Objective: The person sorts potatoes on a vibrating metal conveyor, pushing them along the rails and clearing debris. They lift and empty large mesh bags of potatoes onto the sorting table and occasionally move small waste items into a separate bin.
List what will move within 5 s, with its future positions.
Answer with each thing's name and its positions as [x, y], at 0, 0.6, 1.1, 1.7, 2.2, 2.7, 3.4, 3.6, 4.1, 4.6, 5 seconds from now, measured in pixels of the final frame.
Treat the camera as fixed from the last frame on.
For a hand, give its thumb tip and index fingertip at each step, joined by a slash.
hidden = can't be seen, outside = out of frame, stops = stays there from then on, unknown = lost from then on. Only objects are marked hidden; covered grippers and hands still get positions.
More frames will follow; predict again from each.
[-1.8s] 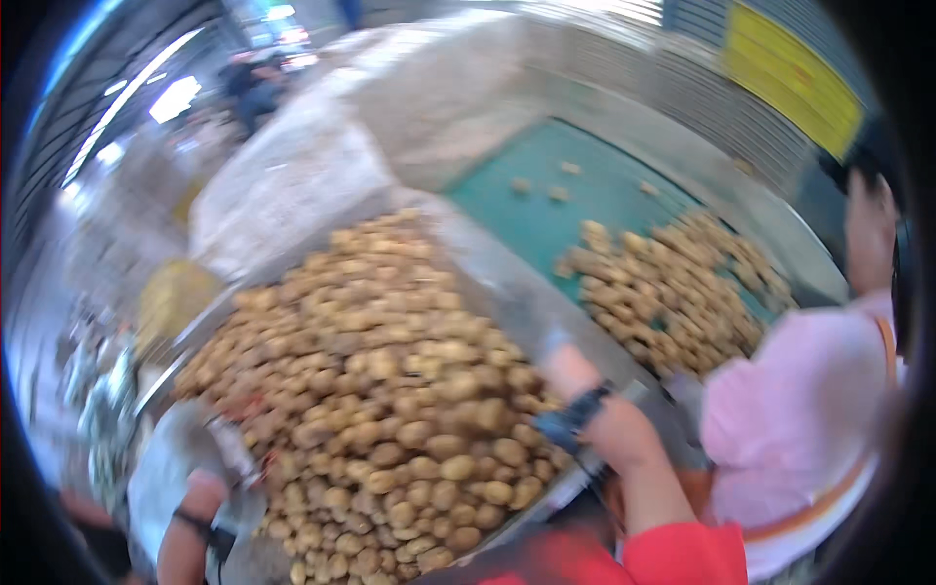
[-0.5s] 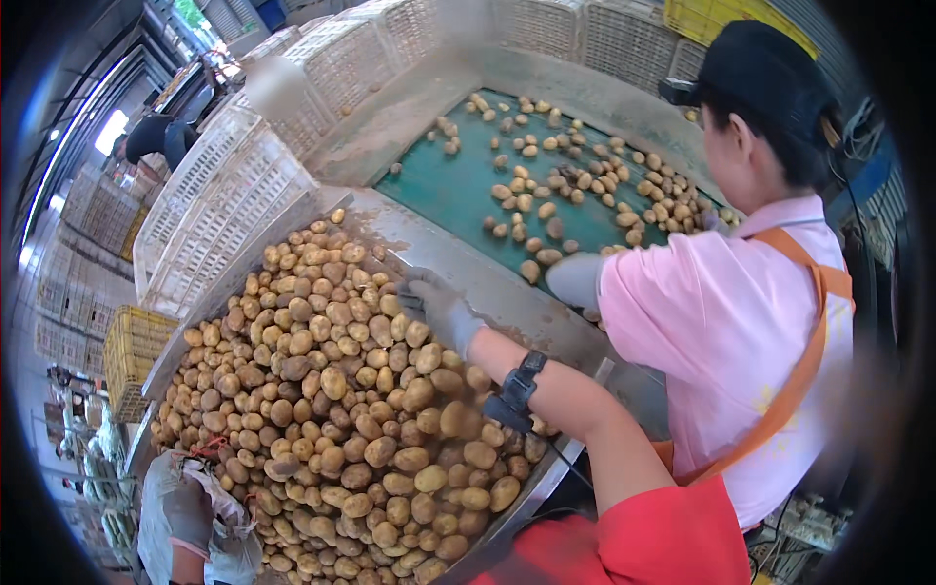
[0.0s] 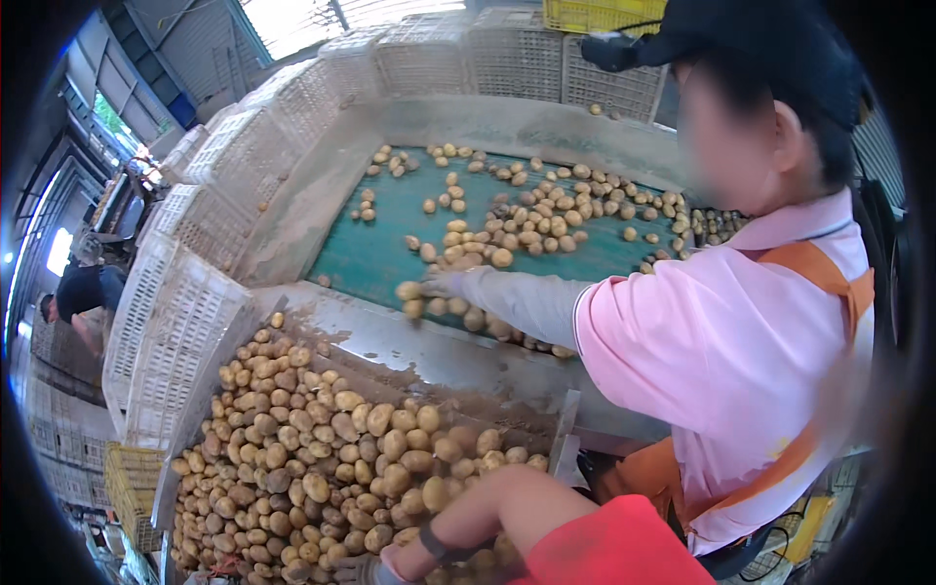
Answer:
pile of potatoes: [322, 468] [327, 490] [321, 567] outside outside outside outside outside [371, 527] [364, 531] [350, 580]
right hand: outside [395, 466]/[383, 456] [348, 536]/[319, 525] outside outside outside outside outside [450, 491]/[402, 484] [418, 510]/[409, 477] outside/[406, 565]

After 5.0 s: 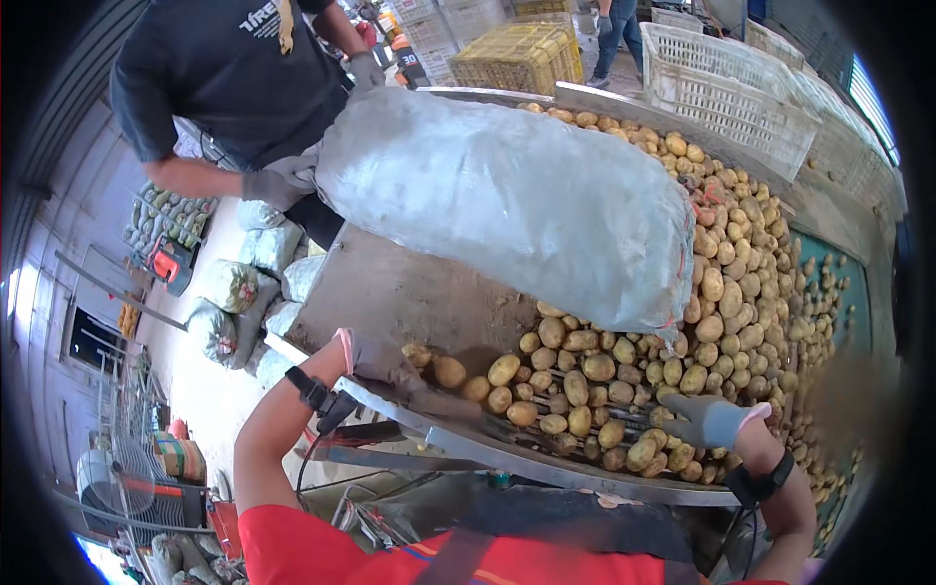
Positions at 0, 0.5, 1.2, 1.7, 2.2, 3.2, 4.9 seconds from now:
pale blue woven sack: [512, 202] [512, 202] [512, 202] [512, 202] [512, 202] [512, 202] [580, 344]
knife with blue handle: [417, 395] [430, 387] [444, 403] hidden hidden [442, 384] [442, 384]
pile of potatoes: [673, 344] [665, 348] [677, 295] [702, 280] [710, 284] [675, 256] [558, 432]
left hand: [417, 392]/[410, 387] [394, 395]/[395, 389] [442, 385]/[450, 354] [595, 364]/[567, 277] [653, 398]/[648, 328] [588, 359]/[497, 314] [628, 413]/[490, 372]
right hand: [668, 427]/[672, 399] [680, 433]/[686, 412] [675, 410]/[681, 398] [658, 356]/[657, 317] [691, 327]/[678, 314] [724, 266]/[739, 231] [613, 298]/[579, 280]

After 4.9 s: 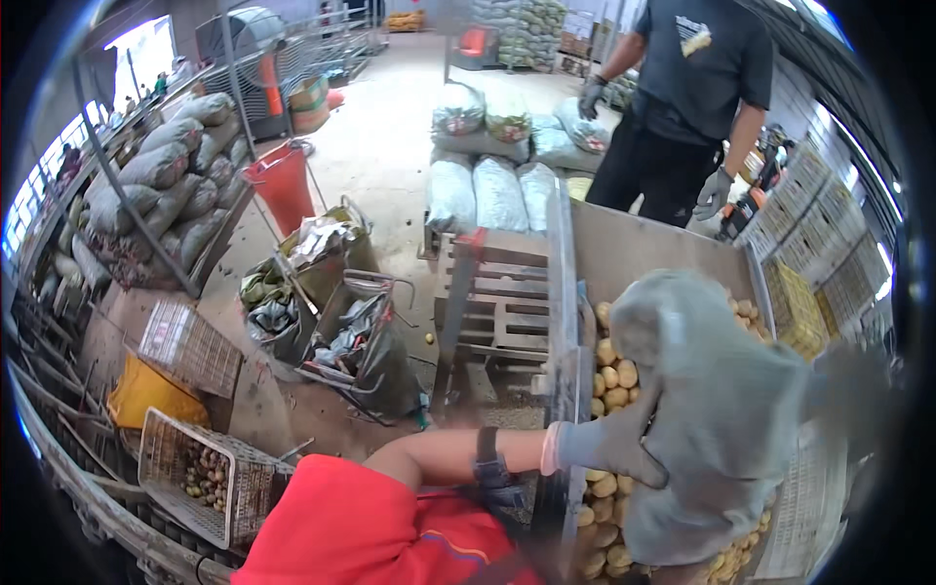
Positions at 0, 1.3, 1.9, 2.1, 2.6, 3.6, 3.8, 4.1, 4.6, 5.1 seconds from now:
pale blue woven sack: [709, 409] [376, 363] hidden hidden hidden hidden hidden hidden hidden hidden
pile of potatoes: [622, 424] [622, 424] [702, 491] [694, 522] [690, 530] [705, 521] [713, 510] [713, 500] [685, 472] [701, 502]
left hand: [654, 479]/[669, 346] [367, 334]/[366, 333] [605, 375]/[648, 351] [642, 470]/[698, 448] [662, 534]/[704, 504] [715, 466]/[738, 446] [672, 525]/[709, 499] [645, 572]/[670, 558] [650, 314]/[653, 291] [620, 381]/[632, 359]
right hand: [723, 432]/[715, 408] [632, 504]/[642, 489] [595, 487]/[626, 466] [604, 502]/[644, 487] [641, 514]/[641, 505] [720, 520]/[735, 517] [709, 504]/[721, 492] [678, 545]/[694, 536] outside [614, 516]/[650, 489]

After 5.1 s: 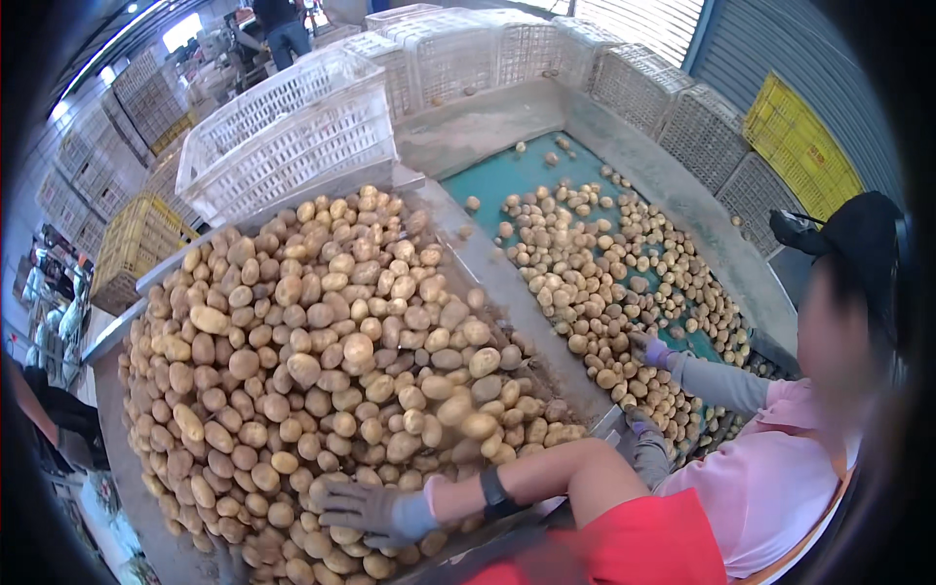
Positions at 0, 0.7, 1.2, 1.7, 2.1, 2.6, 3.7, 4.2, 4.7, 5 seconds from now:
pile of potatoes: [322, 380] [317, 369] [338, 339] [317, 370] [320, 379] [306, 384] [308, 387] [327, 381] [335, 366] [295, 383]
left hand: [245, 545]/[222, 522] [345, 432]/[279, 392] [405, 320]/[365, 282] [268, 521]/[236, 485] [315, 535]/[253, 484] [330, 531]/[267, 484] [181, 506]/[153, 480] [308, 500]/[247, 442] [450, 373]/[402, 334] [338, 441]/[320, 396]
right hand: [369, 536]/[319, 510] [416, 492]/[394, 477] [428, 353]/[431, 351] [387, 358]/[369, 339] [388, 421]/[369, 396] [393, 429]/[382, 392] [496, 425]/[493, 395] [505, 439]/[504, 423] [512, 427]/[509, 414] [525, 408]/[517, 400]

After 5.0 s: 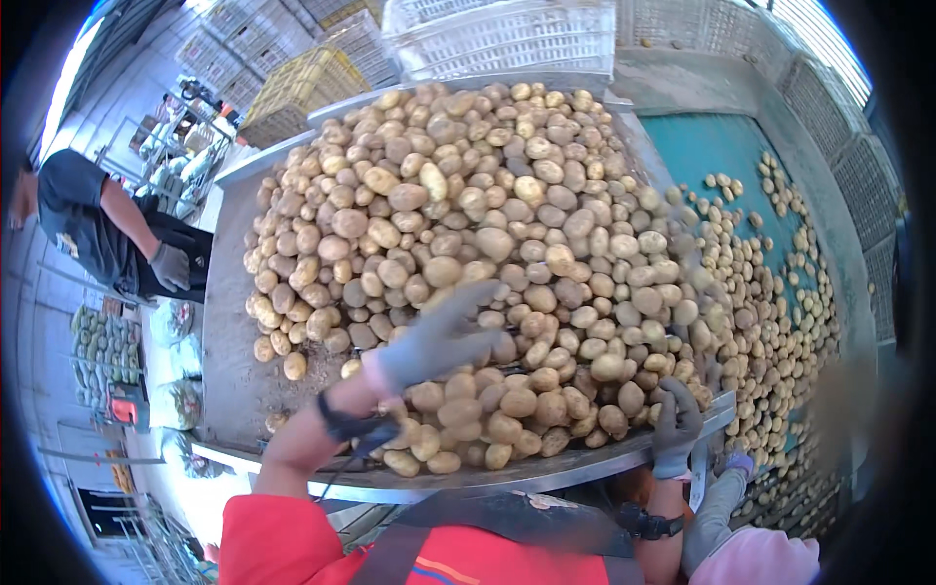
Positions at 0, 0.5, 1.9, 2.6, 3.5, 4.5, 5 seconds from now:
pile of potatoes: [475, 263] [413, 262] [488, 261] [444, 256] [479, 255] [398, 250] [398, 250]
left hand: [493, 343]/[495, 288] [356, 421]/[349, 363] [415, 458]/[404, 362] [444, 451]/[427, 365] [448, 423]/[432, 356] [368, 426]/[386, 412] [392, 582]/[397, 579]
right hand: [667, 397]/[666, 384] [508, 371]/[492, 350] [422, 375]/[398, 348] [448, 372]/[425, 349] [493, 174]/[501, 170] [440, 387]/[407, 356] [466, 461]/[437, 422]

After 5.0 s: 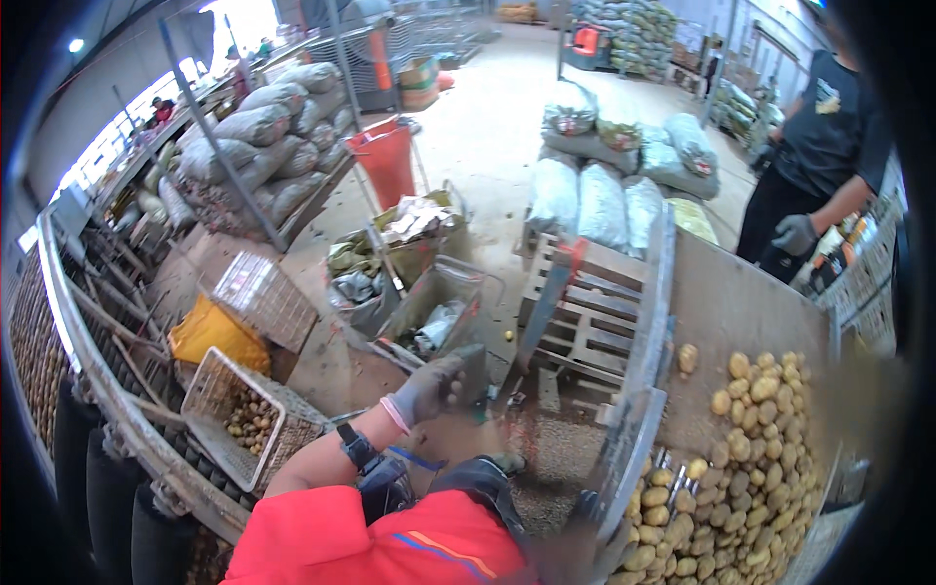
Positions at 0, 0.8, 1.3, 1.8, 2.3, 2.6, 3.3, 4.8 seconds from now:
pile of potatoes: [739, 475] [739, 475] [675, 555] [677, 578] [675, 571] [681, 563] [701, 508] [708, 493]
left hand: [455, 358]/[458, 367] [634, 303]/[638, 236] [627, 515]/[683, 512] outside outside [658, 532]/[686, 533] [615, 504]/[651, 495] [683, 313]/[696, 304]
right hand: [588, 542]/[624, 517] [581, 497]/[609, 482] outside outside outside [614, 555]/[639, 541] outside outside

